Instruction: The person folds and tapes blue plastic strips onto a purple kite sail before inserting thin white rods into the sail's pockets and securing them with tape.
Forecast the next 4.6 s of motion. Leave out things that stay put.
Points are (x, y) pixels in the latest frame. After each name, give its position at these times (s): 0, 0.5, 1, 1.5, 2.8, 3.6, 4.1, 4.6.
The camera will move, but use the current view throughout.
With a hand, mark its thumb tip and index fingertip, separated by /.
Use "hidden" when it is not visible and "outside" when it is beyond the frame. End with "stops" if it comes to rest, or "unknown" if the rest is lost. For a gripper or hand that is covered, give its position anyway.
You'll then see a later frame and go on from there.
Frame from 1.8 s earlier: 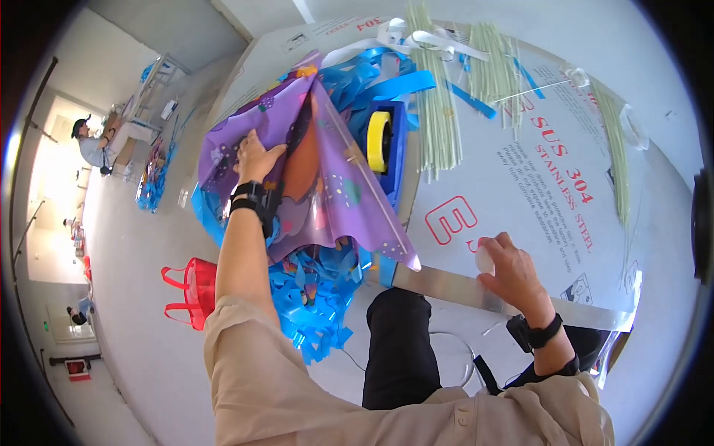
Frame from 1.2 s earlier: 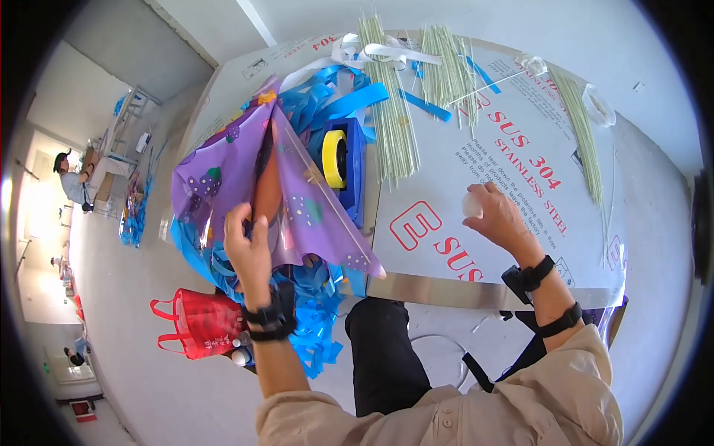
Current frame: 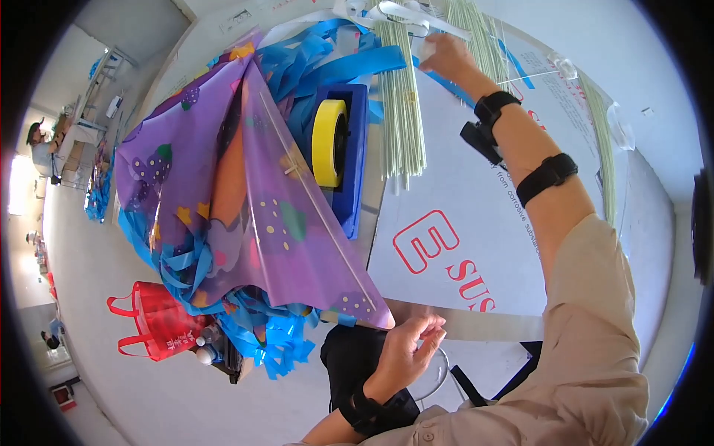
purple cartoon kite with blue tails: (234, 190) (234, 190) (208, 207) (200, 207) (360, 429) hidden hidden hidden
left hand: (443, 332)/(441, 322) (443, 334)/(440, 322) (168, 250)/(163, 248) (117, 194)/(117, 196) (196, 320)/(174, 277) unknown
right hand: (419, 64)/(426, 41) (414, 48)/(428, 19) (358, 270)/(361, 266) (315, 336)/(302, 326) outside unknown

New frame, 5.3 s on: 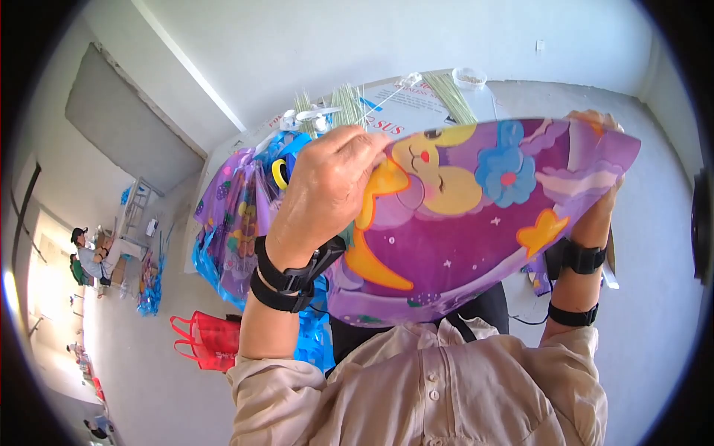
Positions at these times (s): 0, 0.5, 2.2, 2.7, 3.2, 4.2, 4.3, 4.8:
purple cartoon kite with blue tails: (446, 212) (455, 154) hidden hidden (434, 167) (383, 187) stops
left hand: (380, 162)/(386, 141) (376, 73)/(370, 73) unknown
right hand: (616, 174)/(582, 116) (555, 141)/(543, 122) unknown

